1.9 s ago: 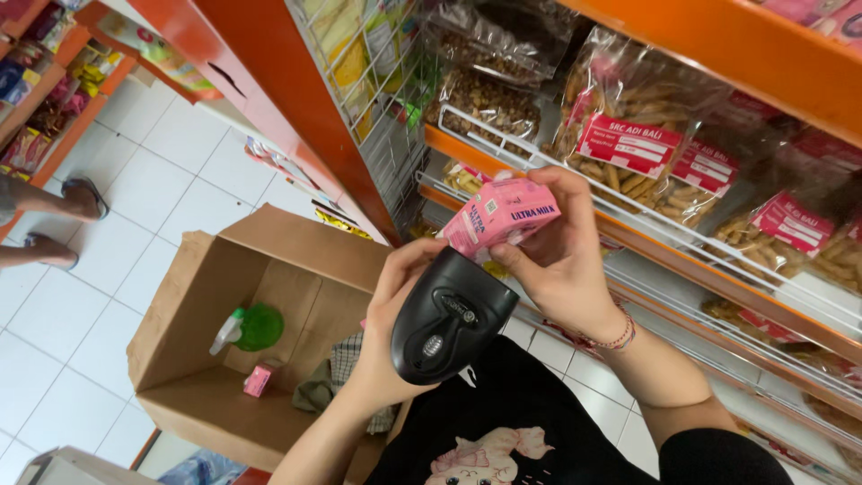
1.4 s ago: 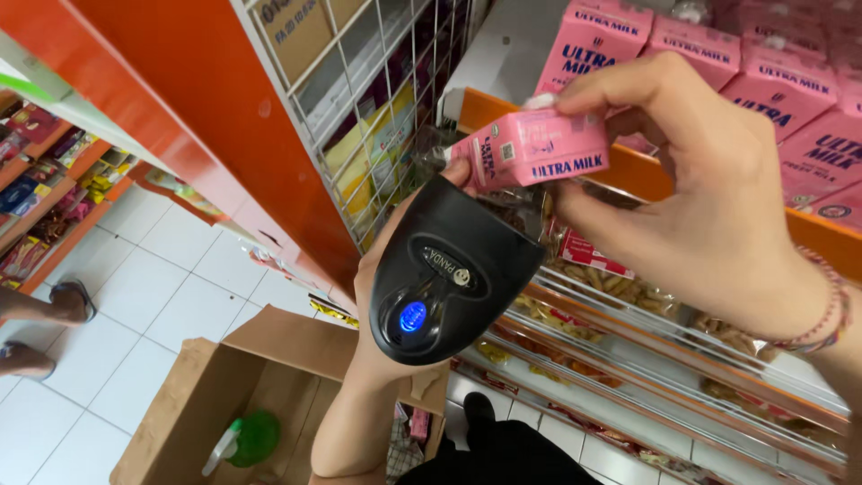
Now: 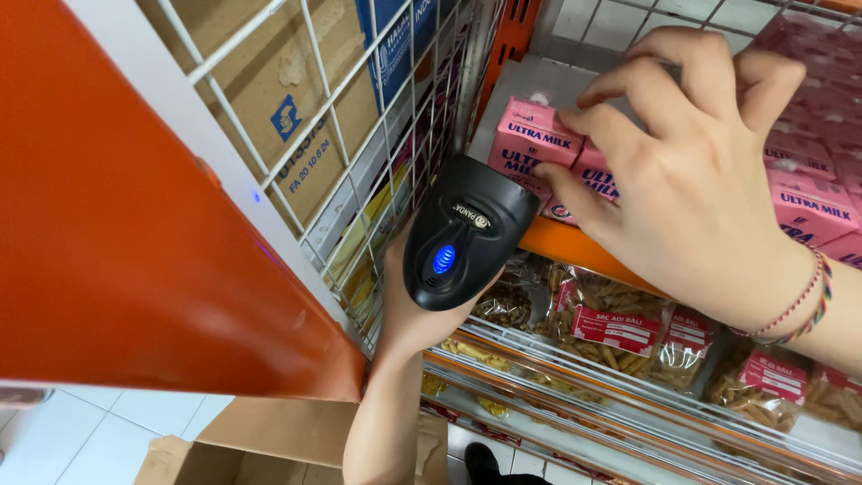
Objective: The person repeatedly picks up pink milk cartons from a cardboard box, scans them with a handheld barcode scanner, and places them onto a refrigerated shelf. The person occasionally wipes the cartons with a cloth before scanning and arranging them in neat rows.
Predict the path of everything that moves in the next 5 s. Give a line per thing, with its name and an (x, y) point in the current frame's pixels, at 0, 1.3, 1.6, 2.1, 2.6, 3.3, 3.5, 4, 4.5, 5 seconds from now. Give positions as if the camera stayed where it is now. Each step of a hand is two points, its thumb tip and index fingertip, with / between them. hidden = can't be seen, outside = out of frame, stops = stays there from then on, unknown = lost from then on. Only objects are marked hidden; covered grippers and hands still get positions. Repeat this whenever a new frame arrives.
black handheld barcode scanner: (465, 236) outside outside outside outside outside outside outside outside (559, 359)
pink milk carton: (533, 148) hidden hidden hidden hidden hidden hidden hidden (485, 156) (485, 156)
pink milk carton: outside outside outside outside outside (400, 473) (420, 474) (488, 470) outside (729, 347)
left hand: (501, 258)/(470, 201) outside outside outside outside outside outside outside (504, 481)/(500, 441) (528, 341)/(545, 330)
right hand: (561, 171)/(586, 129) outside outside outside outside (426, 435)/(383, 423) (444, 439)/(405, 423) (496, 484)/(501, 416) outside/(700, 480) (750, 370)/(797, 310)

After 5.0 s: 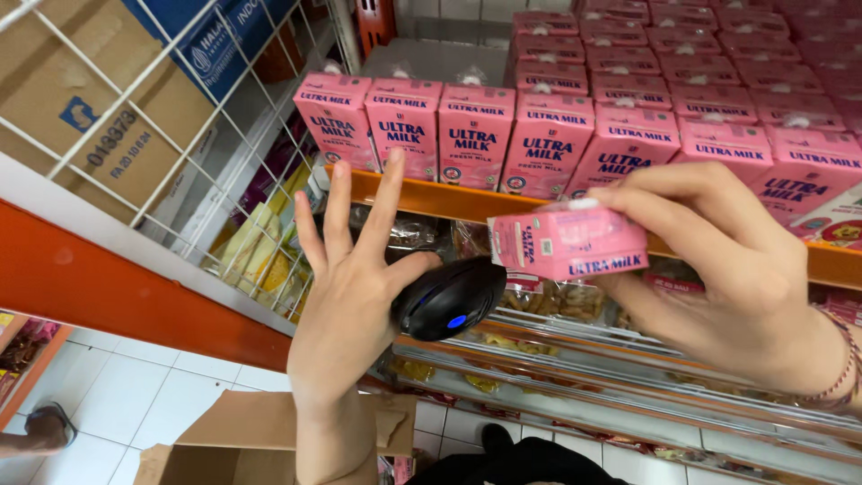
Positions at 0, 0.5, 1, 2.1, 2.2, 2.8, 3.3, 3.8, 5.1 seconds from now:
black handheld barcode scanner: (451, 298) (449, 243) (446, 237) (447, 243) (449, 244) (446, 248) (449, 245) (416, 429) outside
pink milk carton: (568, 242) (493, 132) (492, 122) (487, 119) (486, 120) (485, 130) (491, 127) (449, 182) (449, 182)
pink milk carton: (474, 135) (474, 135) (474, 135) (492, 72) (492, 71) (497, 71) (501, 51) stops
left hand: (419, 287)/(432, 273) (405, 226)/(440, 219) (396, 227)/(429, 215) (390, 232)/(437, 219) (390, 231)/(435, 221) (389, 239)/(435, 224) (390, 234)/(428, 230) (394, 432)/(391, 387) outside
right hand: (606, 263)/(612, 190) (525, 169)/(521, 85) (525, 156)/(520, 69) (513, 151)/(504, 67) (512, 153)/(504, 68) (511, 159)/(518, 95) (539, 155)/(557, 126) (446, 313)/(457, 282) outside

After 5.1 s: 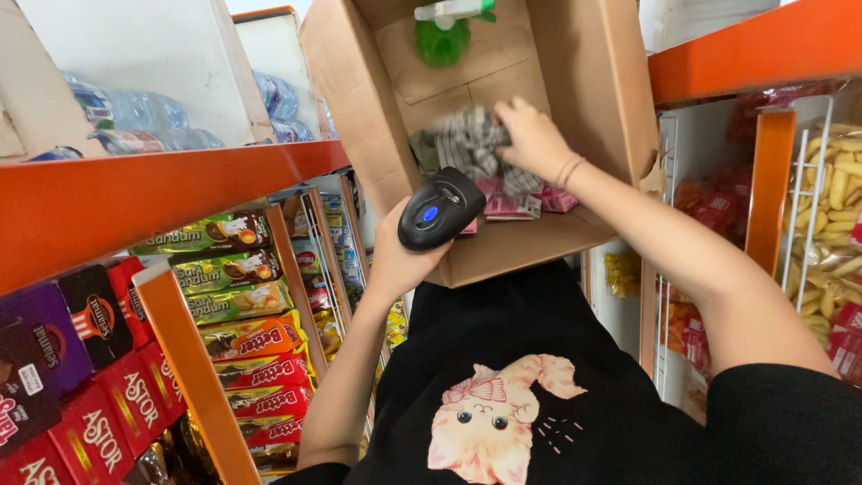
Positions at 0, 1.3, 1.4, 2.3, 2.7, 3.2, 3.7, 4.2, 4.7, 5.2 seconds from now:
black handheld barcode scanner: (439, 210) (503, 201) (576, 244) hidden hidden hidden hidden hidden hidden hidden
pink milk carton: hidden (594, 139) (644, 141) (854, 240) outside hidden hidden hidden hidden hidden
grey plaid cloth: (471, 143) (490, 56) stops
left hand: (451, 235)/(438, 200) (483, 246)/(472, 210) (511, 267)/(501, 233) (677, 388)/(694, 326) outside unknown
right hand: (503, 152)/(500, 124) (619, 111)/(571, 104) (674, 118)/(625, 88) outside/(850, 215) outside unknown

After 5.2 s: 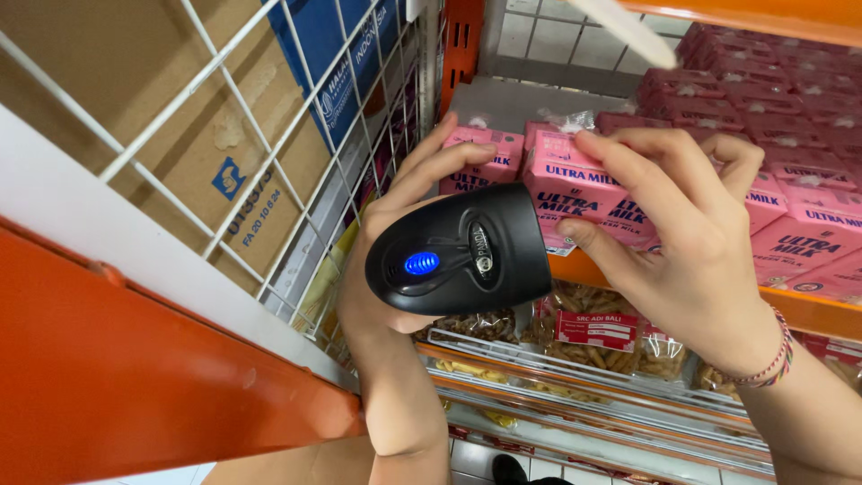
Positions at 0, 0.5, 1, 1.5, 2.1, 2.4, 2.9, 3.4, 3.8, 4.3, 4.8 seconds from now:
black handheld barcode scanner: (458, 252) (465, 252) (461, 246) (450, 243) outside outside outside outside outside outside hidden
pink milk carton: (571, 186) (569, 179) (554, 175) (539, 176) (542, 185) hidden hidden hidden hidden hidden hidden
pink milk carton: (545, 132) (550, 125) (552, 115) (546, 116) hidden hidden hidden hidden hidden hidden hidden
left hand: (487, 274)/(493, 218) (488, 273)/(492, 217) (489, 266)/(490, 211) (474, 265)/(474, 217) (465, 469)/(487, 420) outside outside outside outside outside outside
right hand: (568, 230)/(584, 144) (568, 220)/(591, 132) (556, 216)/(584, 135) (540, 212)/(574, 154) (486, 346)/(498, 308) outside outside outside outside outside outside

